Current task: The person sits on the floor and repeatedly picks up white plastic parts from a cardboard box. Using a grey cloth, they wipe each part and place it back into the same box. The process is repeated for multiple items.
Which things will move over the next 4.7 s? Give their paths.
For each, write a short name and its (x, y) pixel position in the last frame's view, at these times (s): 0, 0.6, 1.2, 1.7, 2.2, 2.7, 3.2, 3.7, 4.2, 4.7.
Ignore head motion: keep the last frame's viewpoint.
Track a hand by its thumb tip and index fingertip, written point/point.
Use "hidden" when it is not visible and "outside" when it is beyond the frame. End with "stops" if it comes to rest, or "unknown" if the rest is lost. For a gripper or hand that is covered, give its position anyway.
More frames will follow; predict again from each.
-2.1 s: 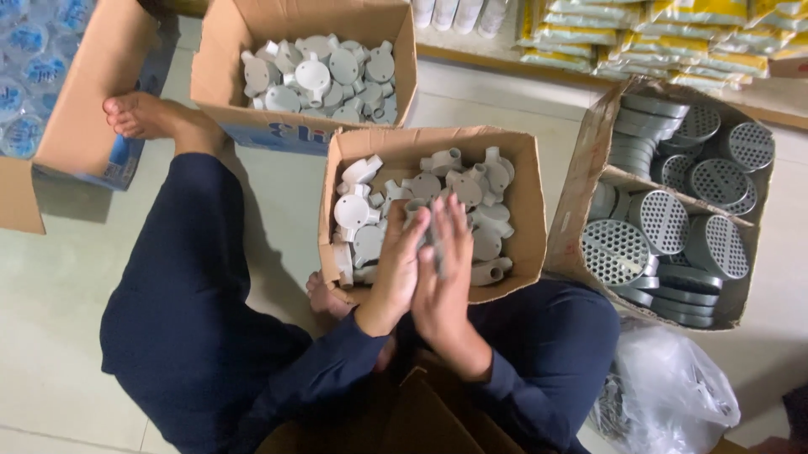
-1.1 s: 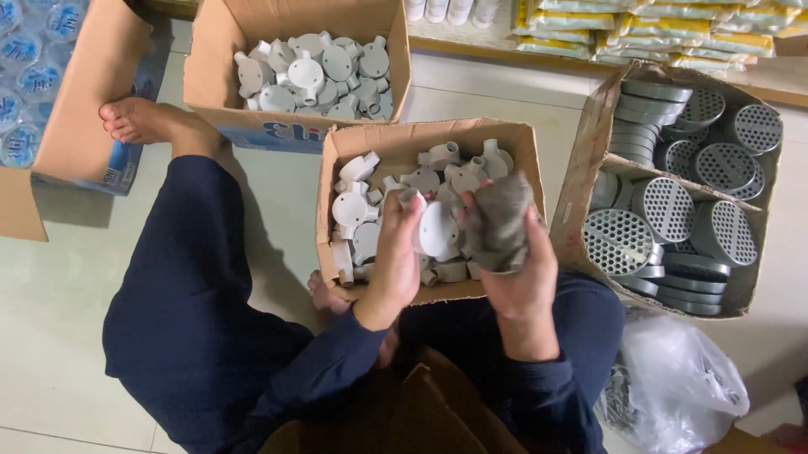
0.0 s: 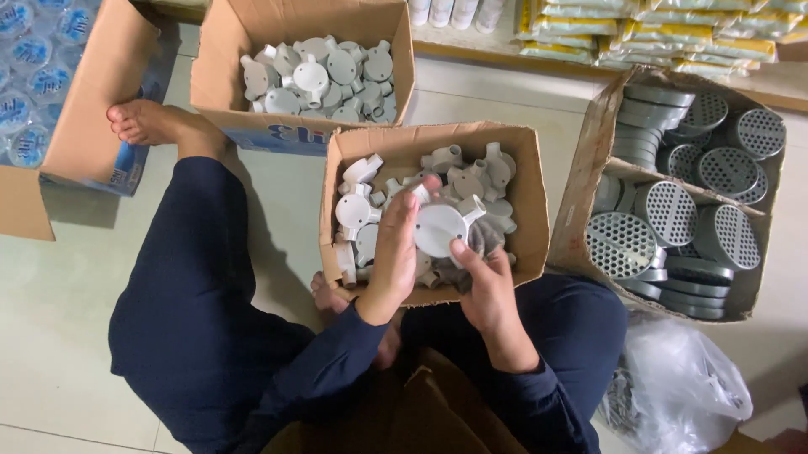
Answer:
grey cloth: (480, 246) (452, 220) (483, 240) (466, 202) (446, 218) (457, 227) (455, 234) (429, 241) (470, 245) (435, 232)
white plastic junction box: (441, 228) (444, 208) (423, 205) (442, 231) (427, 231) (437, 215) (424, 219) (425, 216) (435, 230) (414, 218)
left hand: (408, 191)/(436, 182) (407, 198)/(432, 175) (380, 189)/(412, 172) (428, 217)/(438, 195) (412, 208)/(434, 194) (405, 207)/(429, 182) (391, 212)/(412, 188) (397, 198)/(422, 191) (398, 202)/(418, 197) (436, 193)/(422, 188)
right hand: (455, 235)/(456, 213) (450, 234)/(446, 203) (488, 248)/(480, 218) (453, 217)/(461, 174) (429, 234)/(433, 199) (467, 245)/(474, 208) (453, 221)/(450, 202) (410, 263)/(410, 232) (461, 258)/(466, 239) (425, 253)/(429, 210)

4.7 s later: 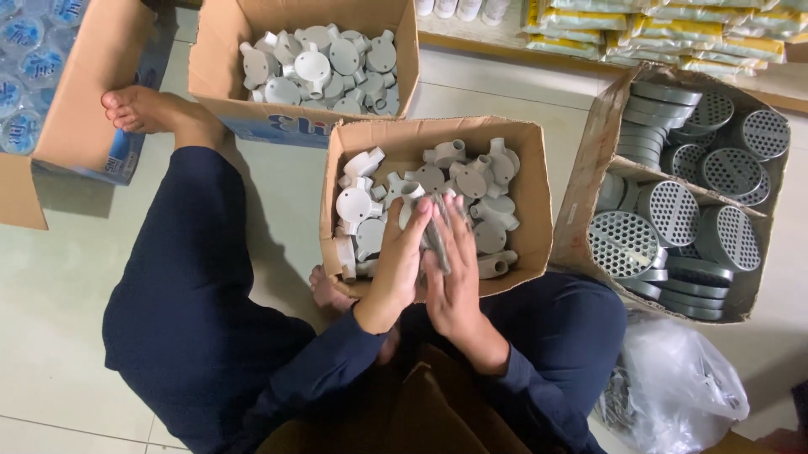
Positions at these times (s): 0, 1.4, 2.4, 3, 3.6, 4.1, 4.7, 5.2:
grey cloth: (439, 230) (463, 225) (475, 248) (452, 210) (439, 263) (438, 271) (485, 223) (458, 224)
white plastic junction box: (418, 214) (436, 221) (421, 216) (430, 230) (420, 220) (394, 176) (302, 55) (302, 55)
left hand: (441, 190)/(426, 184) (449, 226)/(442, 200) (391, 192)/(418, 185) (411, 212)/(437, 198) (394, 192)/(423, 192) (355, 152)/(376, 157) (463, 209)/(450, 207) (458, 228)/(446, 222)
right hand: (428, 250)/(433, 207) (451, 240)/(450, 200) (488, 240)/(481, 217) (444, 235)/(440, 196) (467, 223)/(450, 204) (447, 231)/(421, 254) (507, 204)/(481, 190) (492, 220)/(476, 205)

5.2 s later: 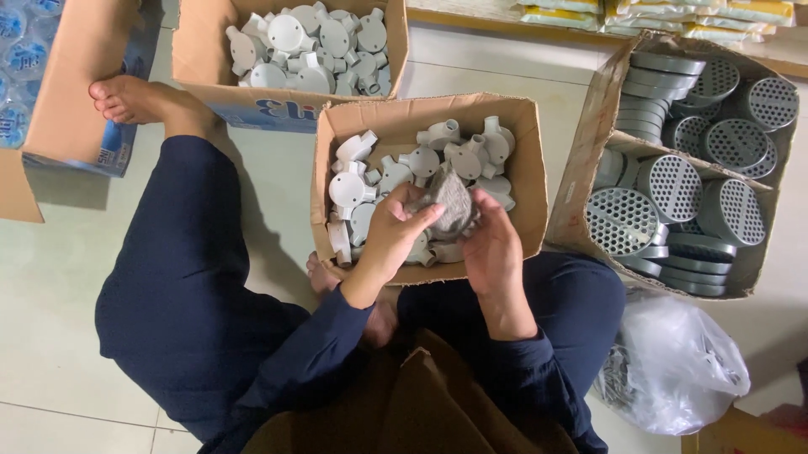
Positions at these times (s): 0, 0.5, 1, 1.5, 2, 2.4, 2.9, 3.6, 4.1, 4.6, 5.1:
grey cloth: (448, 206) (470, 218) (476, 214) (423, 214) (454, 205) (487, 232) (461, 224) (473, 200) (452, 235) (495, 210) (430, 218)
white plastic junction box: (346, 189) (350, 192) (352, 192) (410, 227) (424, 224) (419, 208) (420, 233) (435, 230) (423, 214) (414, 213) (414, 222)
left hand: (448, 209)/(436, 204) (377, 184)/(358, 162) (371, 184)/(353, 166) (405, 185)/(429, 186) (400, 185)/(430, 193) (371, 169)/(409, 171) (402, 194)/(428, 195) (402, 202)/(428, 202) (379, 183)/(416, 187) (366, 185)/(401, 185) (394, 198)/(412, 200)
right hand: (483, 200)/(467, 186) (488, 195)/(463, 204) (478, 213)/(478, 190) (412, 219)/(413, 194) (448, 217)/(452, 189) (491, 240)/(481, 236) (439, 228)/(438, 210) (458, 211)/(459, 198) (436, 248)/(435, 230) (491, 222)/(492, 208) (425, 238)/(423, 208)

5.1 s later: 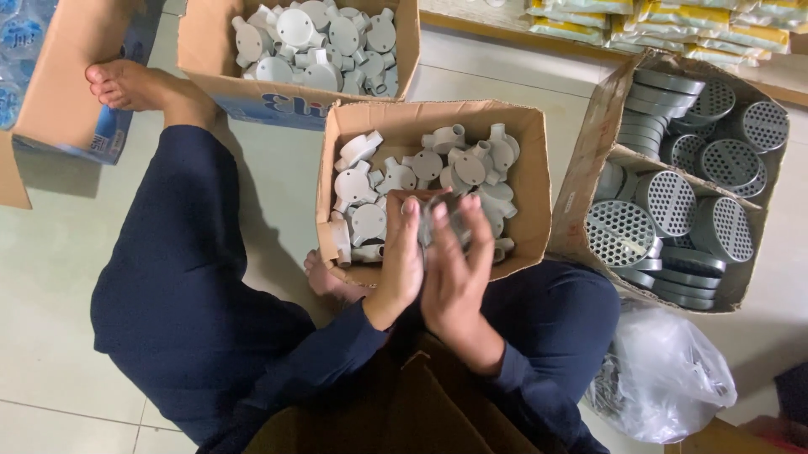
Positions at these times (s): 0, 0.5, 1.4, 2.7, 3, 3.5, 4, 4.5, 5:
grey cloth: (444, 221) (476, 213) (488, 235) (460, 234) (451, 218) (461, 210) (472, 203) (500, 209) (487, 205)
white plastic junction box: (432, 224) (447, 235) (439, 211) (430, 201) (442, 208) (441, 213) (450, 220) (460, 229) (445, 222)
left hand: (412, 199)/(427, 201) (410, 205)/(435, 205) (414, 179)/(439, 185) (397, 178)/(428, 171) (416, 184)/(441, 183) (427, 188)/(443, 188) (449, 201)/(454, 196) (435, 202)/(449, 198) (442, 243)/(443, 210)
right hand: (438, 240)/(438, 210) (491, 215)/(475, 209) (488, 237)/(484, 222) (461, 244)/(451, 227) (455, 226)/(463, 193) (462, 230)/(462, 192) (469, 219)/(475, 181) (519, 183)/(490, 174) (483, 210)/(462, 191)

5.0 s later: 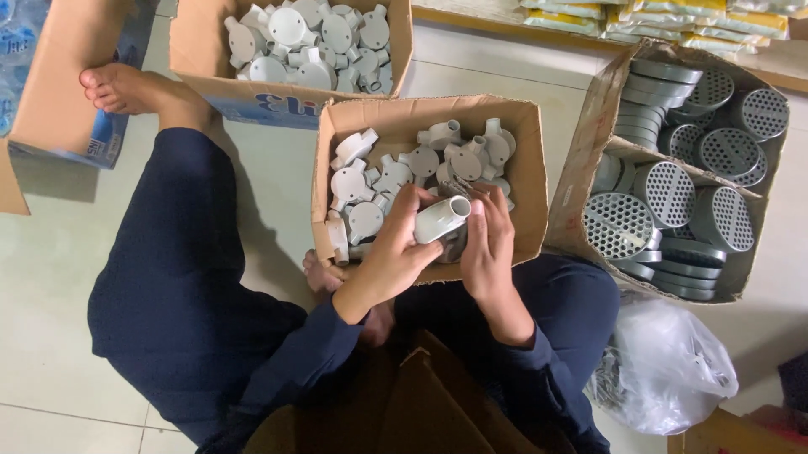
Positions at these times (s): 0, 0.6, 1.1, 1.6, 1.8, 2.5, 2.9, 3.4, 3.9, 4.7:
grey cloth: (481, 202) (494, 223) (451, 235) (466, 242) (490, 221) (478, 211) (436, 247) (497, 195) (485, 206) (507, 208)
white plastic junction box: (439, 219) (432, 204) (430, 202) (443, 205) (457, 196) (449, 223) (432, 202) (472, 245) (456, 227) (438, 208)
left hand: (437, 240)/(437, 208) (439, 214)/(431, 178) (430, 201)/(419, 176) (452, 218)/(440, 185) (430, 200)/(429, 186) (426, 198)/(456, 196) (410, 183)/(435, 183) (453, 218)/(476, 218) (487, 246)/(459, 203) (414, 177)/(431, 180)
right hand: (477, 207)/(456, 188) (529, 203)/(508, 191) (430, 234)/(445, 215) (473, 216)/(468, 201) (469, 221)/(490, 215) (471, 224)/(465, 183) (430, 256)/(426, 233) (506, 218)/(494, 175) (483, 196)/(486, 195) (501, 219)/(517, 199)

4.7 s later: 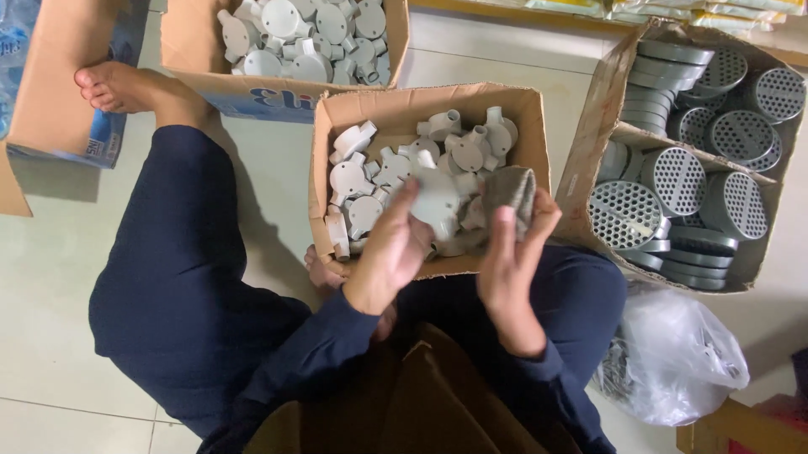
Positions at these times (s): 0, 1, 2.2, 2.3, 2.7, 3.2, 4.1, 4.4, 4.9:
grey cloth: (508, 199) (504, 209) (495, 185) (487, 192) (501, 183) (457, 206) (493, 205) (494, 187) (476, 184)
white plastic junction box: (433, 202) (369, 49) (360, 35) stops
white plastic junction box: (365, 214) (365, 214) (441, 247) (444, 237) (429, 228) (432, 223) (432, 206) (438, 215) (432, 216)
left hand: (411, 169)/(430, 171) (379, 72)/(367, 68) (434, 211)/(450, 216) (428, 202)/(443, 210) (432, 220)/(443, 195) (421, 193)/(433, 193) (407, 175)/(426, 171) (431, 187)/(441, 184) (432, 186)/(441, 186)
right hand: (502, 210)/(518, 189) (510, 213)/(494, 190) (512, 177)/(494, 162) (501, 181)/(482, 164) (525, 176)/(497, 157) (441, 227)/(446, 189) (525, 182)/(491, 176) (479, 205)/(472, 176) (454, 206)/(467, 163)

